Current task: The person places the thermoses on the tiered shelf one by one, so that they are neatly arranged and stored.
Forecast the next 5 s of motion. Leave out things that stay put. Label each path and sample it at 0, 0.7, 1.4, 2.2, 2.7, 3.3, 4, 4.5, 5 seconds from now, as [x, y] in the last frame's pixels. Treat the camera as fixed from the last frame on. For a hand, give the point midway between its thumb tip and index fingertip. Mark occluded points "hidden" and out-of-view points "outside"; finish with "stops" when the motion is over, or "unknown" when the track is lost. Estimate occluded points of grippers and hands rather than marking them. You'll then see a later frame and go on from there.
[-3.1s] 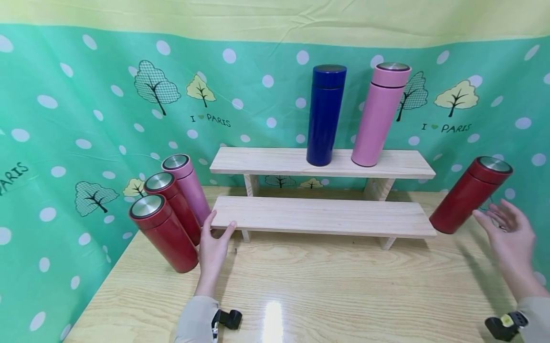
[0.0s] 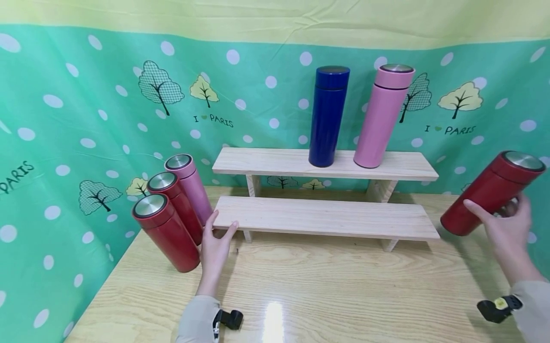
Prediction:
red thermos with steel top: [490, 194] [506, 190] [499, 188] [476, 188] [452, 188] [427, 186] [394, 184] [372, 182] [350, 178]
right hand: [491, 196] [514, 193] [503, 191] [474, 191] [452, 191] [425, 188] [392, 185] [369, 182] [349, 178]

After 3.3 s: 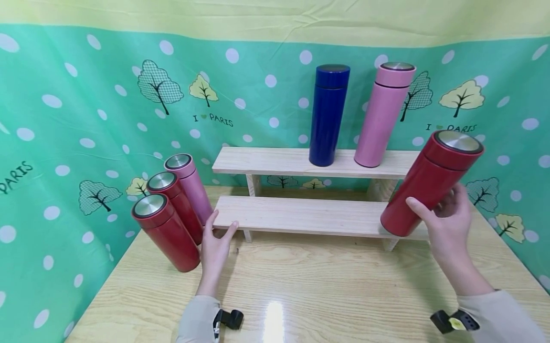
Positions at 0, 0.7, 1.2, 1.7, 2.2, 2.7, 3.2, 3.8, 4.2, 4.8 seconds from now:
red thermos with steel top: [428, 185] [395, 183] [372, 181] [351, 177] [333, 173] [316, 165] [300, 153] [288, 137] [283, 127] [279, 119]
right hand: [427, 187] [393, 185] [370, 182] [350, 177] [331, 174] [313, 166] [297, 152] [286, 135] [281, 124] [278, 116]

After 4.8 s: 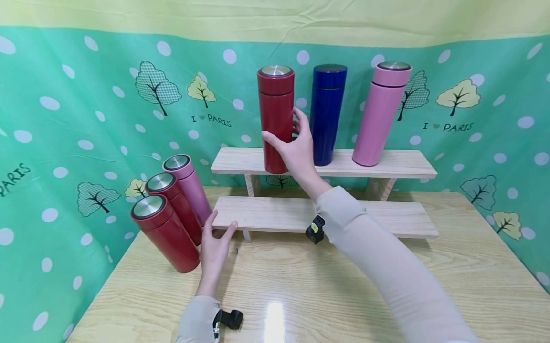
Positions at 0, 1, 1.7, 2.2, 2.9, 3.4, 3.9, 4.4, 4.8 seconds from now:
right hand: [275, 116] [271, 106] [269, 109] [266, 110] [266, 110] [272, 110] [285, 119] [309, 145] [331, 169]

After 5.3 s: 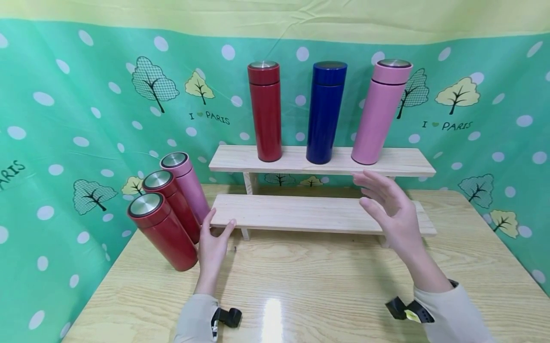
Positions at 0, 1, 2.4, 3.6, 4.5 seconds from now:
right hand: [363, 185] [414, 203] [430, 212] [420, 214] [421, 213]

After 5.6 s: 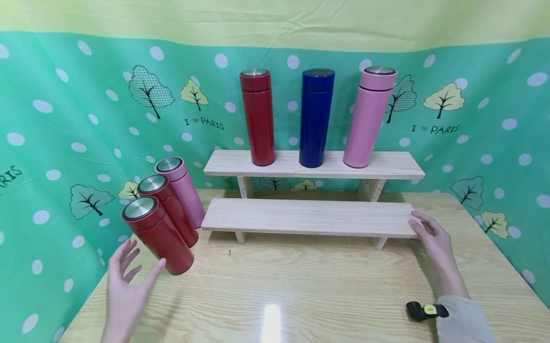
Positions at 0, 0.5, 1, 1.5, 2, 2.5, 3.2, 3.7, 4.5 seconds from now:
red thermos with steel top: [160, 236] [160, 236] [160, 236] [159, 239] [154, 234] [168, 226] [199, 215] [231, 206] [286, 191]
left hand: [138, 250] [148, 242] [155, 239] [156, 242] [154, 239] [167, 232] [199, 224] [229, 217] [284, 197]

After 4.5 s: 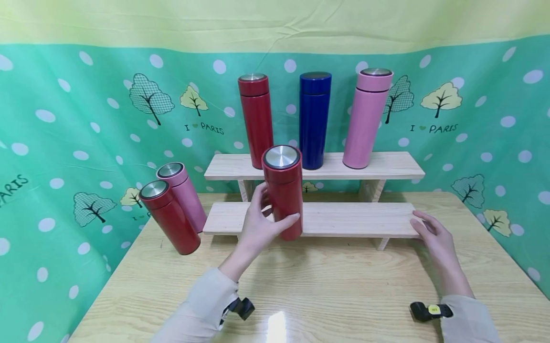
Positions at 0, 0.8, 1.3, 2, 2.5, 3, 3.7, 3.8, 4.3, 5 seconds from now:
red thermos with steel top: [285, 192] [341, 183] [375, 181] [385, 182] [380, 182] stops
left hand: [284, 199] [338, 188] [372, 185] [381, 183] [377, 183] [377, 185] [372, 184] [368, 184] [329, 189] [242, 215]

